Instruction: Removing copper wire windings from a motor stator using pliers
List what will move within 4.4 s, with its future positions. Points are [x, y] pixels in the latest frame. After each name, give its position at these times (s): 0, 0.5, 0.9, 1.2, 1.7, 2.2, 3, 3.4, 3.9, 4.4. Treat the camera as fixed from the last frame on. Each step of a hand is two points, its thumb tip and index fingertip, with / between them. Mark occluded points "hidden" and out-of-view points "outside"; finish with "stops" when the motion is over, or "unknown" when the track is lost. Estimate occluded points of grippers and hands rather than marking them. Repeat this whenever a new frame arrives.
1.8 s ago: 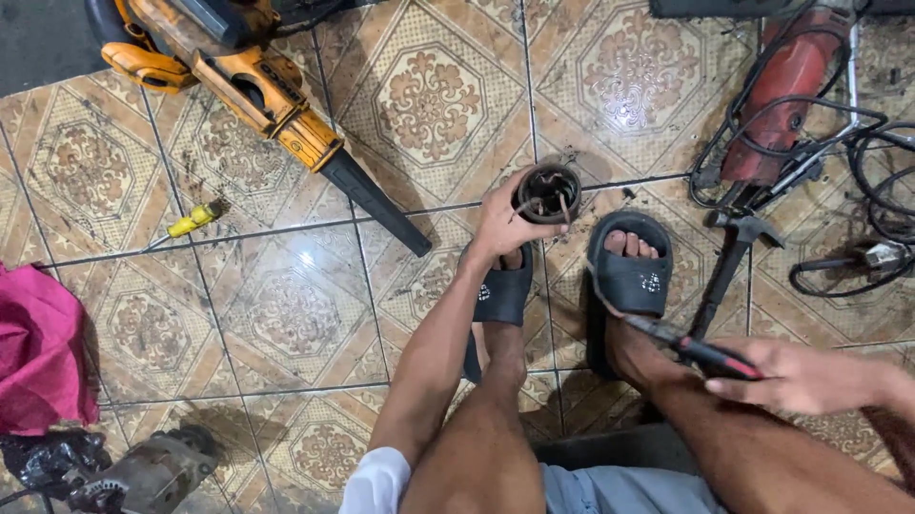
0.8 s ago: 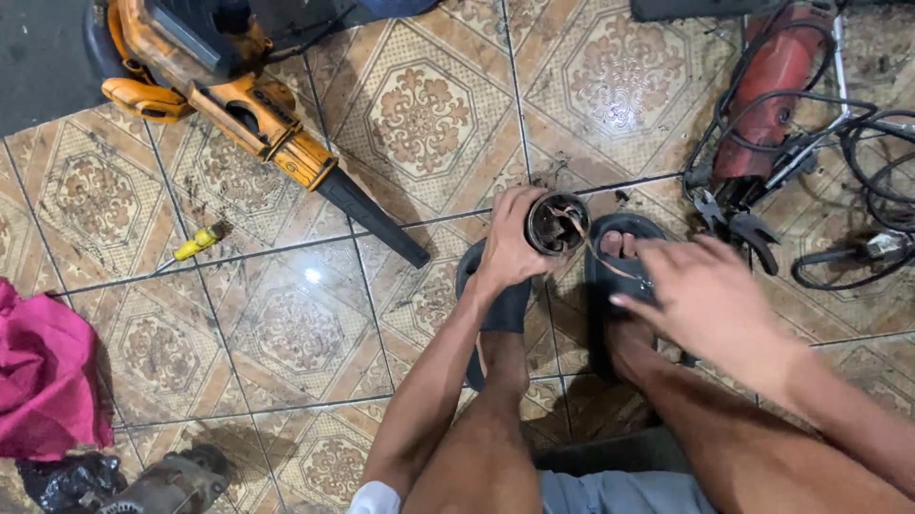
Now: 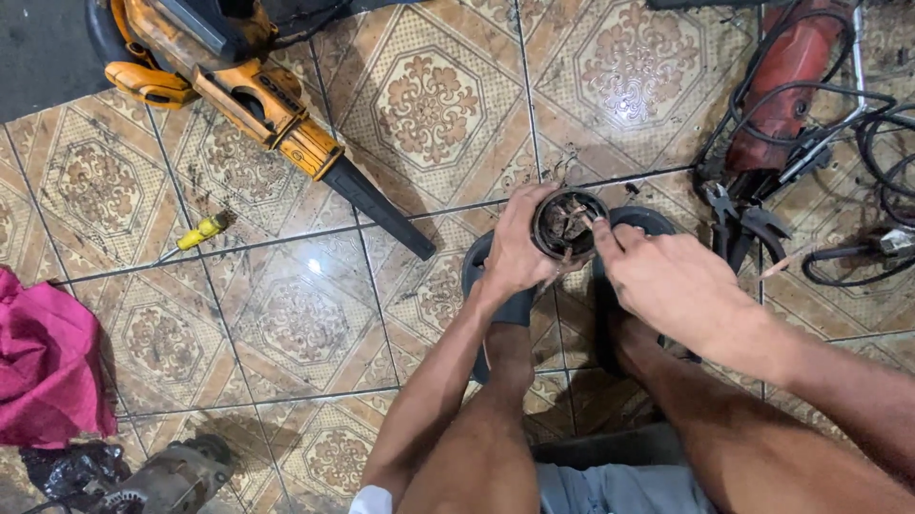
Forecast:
long copper wire strip: [672, 258] [602, 234] [674, 240] [614, 221] [627, 202] [631, 192] [628, 215] [657, 248] [687, 226] [700, 260]
left hand: [583, 252]/[556, 185] [580, 254]/[561, 190] [571, 228]/[559, 176] [565, 243]/[557, 187] [570, 245]/[556, 184] [571, 234]/[557, 183] [572, 241]/[549, 180] [582, 248]/[552, 180] [577, 243]/[542, 185] [570, 236]/[547, 183]
right hand: [628, 263]/[608, 222] [616, 261]/[618, 229] [629, 238]/[627, 225] [643, 261]/[633, 217] [706, 173]/[710, 153] [577, 255]/[590, 228] [620, 231]/[625, 229] [609, 246]/[613, 245] [592, 238]/[599, 228] [589, 251]/[586, 245]

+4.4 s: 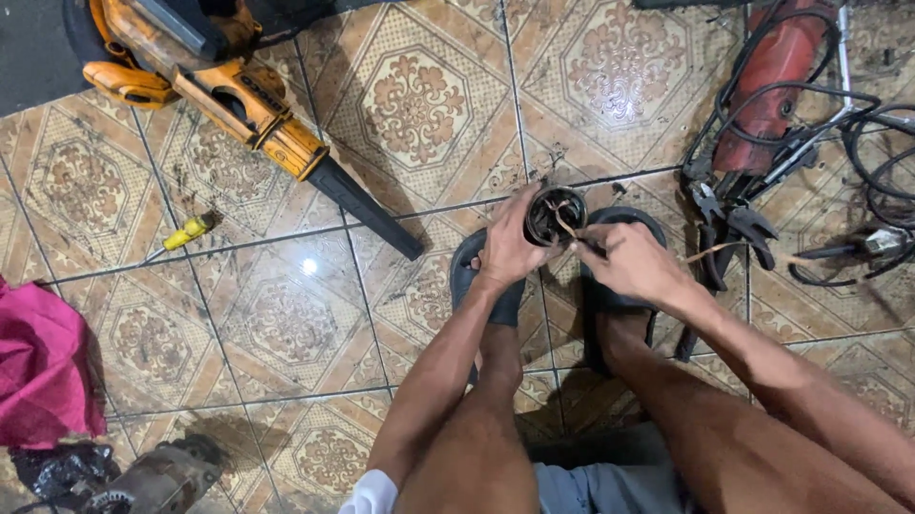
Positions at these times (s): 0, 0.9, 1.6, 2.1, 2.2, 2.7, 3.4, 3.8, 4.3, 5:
dark cylindrical motor stator: [555, 216] [548, 211] [555, 217] [585, 219] [585, 219] [585, 219] [575, 213] [577, 216] [574, 217] [565, 219]
long copper wire strip: [692, 257] [732, 224] [721, 199] [757, 208] [766, 213] [754, 184] [735, 172] [741, 194] [631, 210] [727, 238]
left hand: [563, 234]/[539, 181] [558, 235]/[533, 181] [549, 239]/[540, 186] [558, 252]/[519, 172] [512, 246]/[506, 204] [511, 171]/[485, 129] [574, 234]/[566, 176] [587, 241]/[569, 182] [579, 250]/[568, 186] [581, 249]/[555, 183]
right hand: [581, 249]/[579, 242] [592, 246]/[616, 252] [655, 197]/[678, 210] [684, 218]/[698, 202] [703, 221]/[701, 200] [638, 237]/[631, 203] [595, 223]/[614, 227] [624, 213]/[629, 230] [639, 219]/[638, 230] [601, 227]/[609, 228]

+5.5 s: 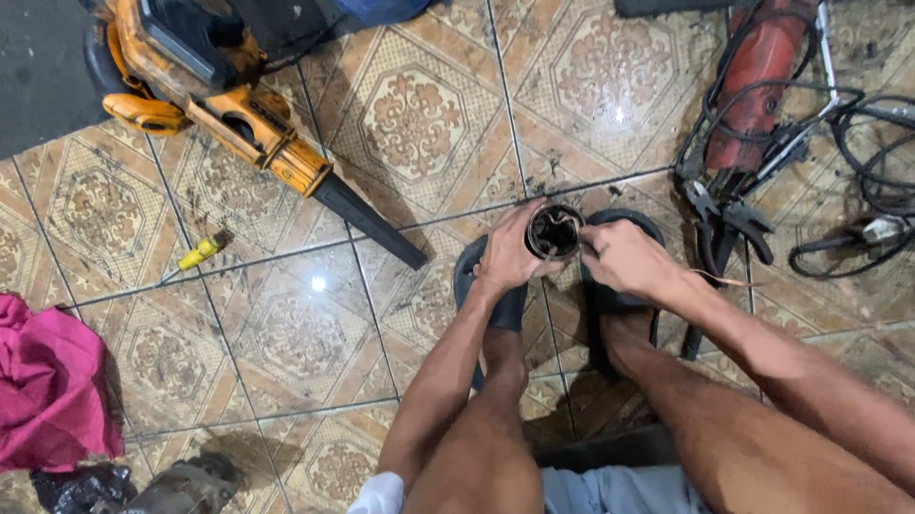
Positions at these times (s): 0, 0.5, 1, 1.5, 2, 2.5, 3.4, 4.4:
dark cylindrical motor stator: [553, 233] [555, 231] [553, 226] [552, 224] [538, 221] [539, 215] [542, 228] [547, 232]
long copper wire strip: [703, 276] [718, 306] [582, 239] [583, 208] [582, 200] [576, 201] [573, 236] [697, 172]
left hand: [573, 265]/[549, 202] [569, 263]/[545, 204] [571, 259]/[551, 199] [574, 256]/[550, 197] [554, 261]/[544, 186] [558, 259]/[541, 178] [567, 264]/[542, 190] [540, 198]/[563, 216]
right hand: [582, 250]/[589, 257] [583, 268]/[585, 262] [575, 253]/[584, 251] [581, 217]/[591, 213] [596, 215]/[587, 187] [594, 224]/[592, 206] [590, 242]/[584, 237] [603, 187]/[593, 173]

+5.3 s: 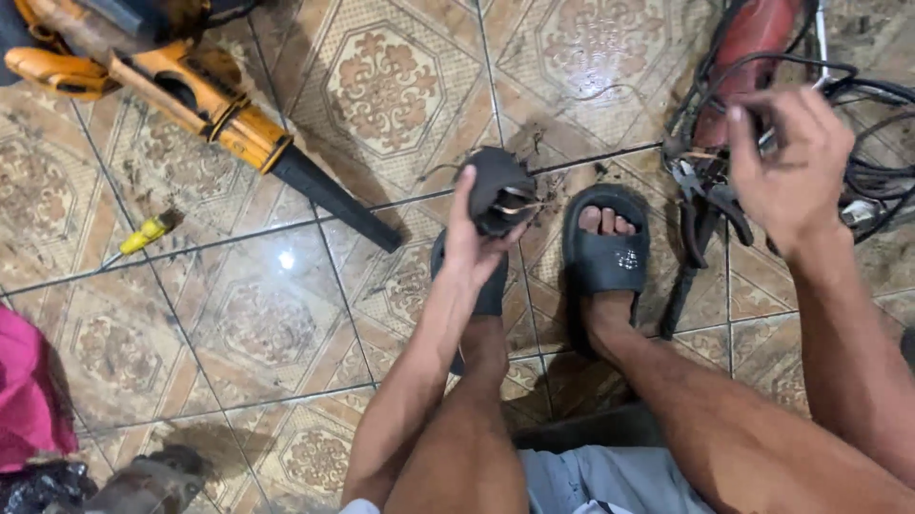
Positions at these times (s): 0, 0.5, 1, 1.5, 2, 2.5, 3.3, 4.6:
dark cylindrical motor stator: [496, 190] [497, 185] [515, 191] [523, 201] [514, 203] [526, 218] [512, 208] [470, 225]
pliers with black and red handles: [702, 201] [702, 206] [589, 266] [574, 261] [587, 247] [591, 261] [572, 267] [536, 260]
left hand: [465, 173]/[505, 178] [477, 177]/[503, 173] [512, 180]/[504, 187] [525, 200]/[500, 194] [504, 200]/[501, 198] [530, 232]/[500, 205] [502, 212]/[498, 206] [457, 232]/[463, 216]
right hand: [739, 115]/[742, 107] [694, 239]/[730, 217] [595, 279]/[607, 284] [563, 259]/[596, 246] [551, 283]/[572, 261] [558, 278]/[579, 266] [573, 288]/[575, 289] [519, 292]/[532, 299]

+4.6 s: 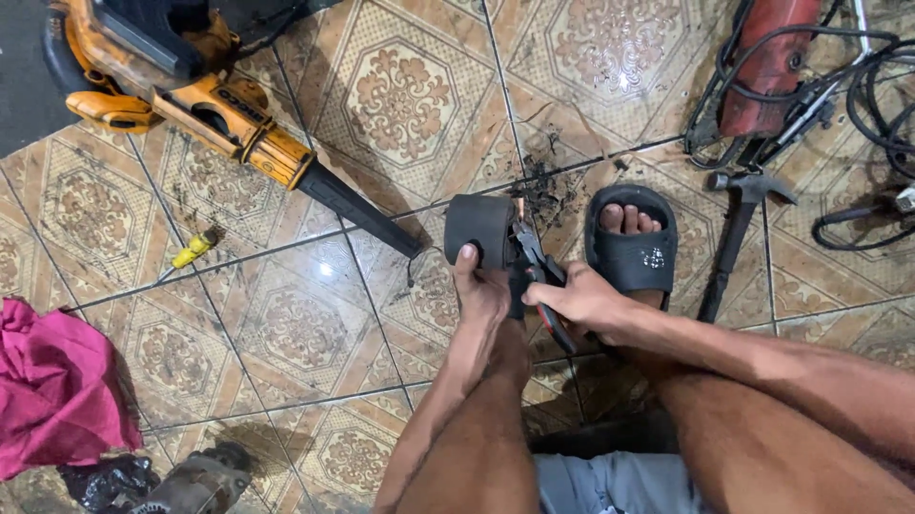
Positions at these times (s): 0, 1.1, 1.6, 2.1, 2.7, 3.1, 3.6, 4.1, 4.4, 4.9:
dark cylindrical motor stator: [480, 231] [465, 237] [507, 275] [531, 262] [529, 292] [525, 285] [549, 303] [538, 282] [544, 316] [550, 326]
second copper wire strip: [520, 208] hidden [558, 261] [579, 297] [600, 234] [576, 297] [571, 281] [551, 297] [577, 340] [585, 319]
left hand: [466, 239]/[474, 222] [443, 220]/[462, 216] [537, 345]/[510, 227] [560, 327]/[525, 218] [535, 346]/[535, 251] [537, 338]/[529, 243] [558, 375]/[556, 260] [553, 335]/[539, 242] [560, 374]/[540, 270] [553, 383]/[540, 278]
right hand: [530, 297]/[544, 304] [521, 185]/[487, 141] [601, 252]/[591, 237] [634, 333]/[623, 316] [660, 204]/[659, 198] [623, 298]/[599, 276] [599, 291]/[584, 294] [587, 324]/[567, 320] [630, 373]/[596, 355] [615, 357]/[621, 343]

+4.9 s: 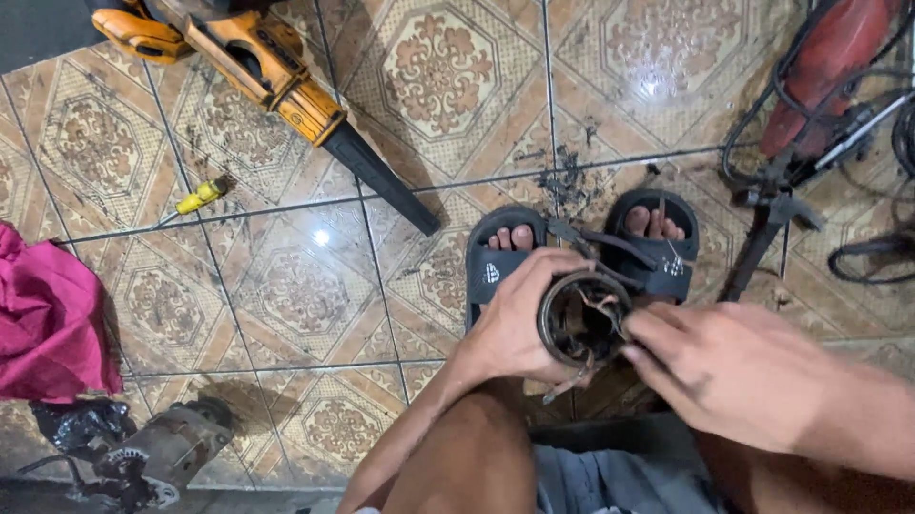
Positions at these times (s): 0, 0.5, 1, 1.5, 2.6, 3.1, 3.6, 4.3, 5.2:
dark cylindrical motor stator: [585, 318] [567, 346] [563, 308] [569, 227] [539, 194] [528, 195] [559, 213] [578, 216] [545, 210]
second copper wire strip: [615, 317] [635, 373] [604, 316] [601, 201] [639, 93] [685, 68] [773, 95] [742, 134] [700, 127]
left hand: [578, 376]/[583, 269] [589, 397]/[557, 285] [583, 345]/[556, 261] [587, 284]/[571, 178] [499, 159]/[553, 154] [481, 168]/[543, 177] [511, 167]/[574, 207] [530, 170]/[580, 204] [501, 170]/[543, 203]
right hand: [642, 358]/[650, 345] [638, 374]/[673, 392] [627, 326]/[632, 322] [631, 212]/[620, 194] [606, 127]/[592, 78] [636, 190]/[628, 155] [620, 145]/[565, 127] [575, 175]/[571, 172] [615, 195]/[607, 184]

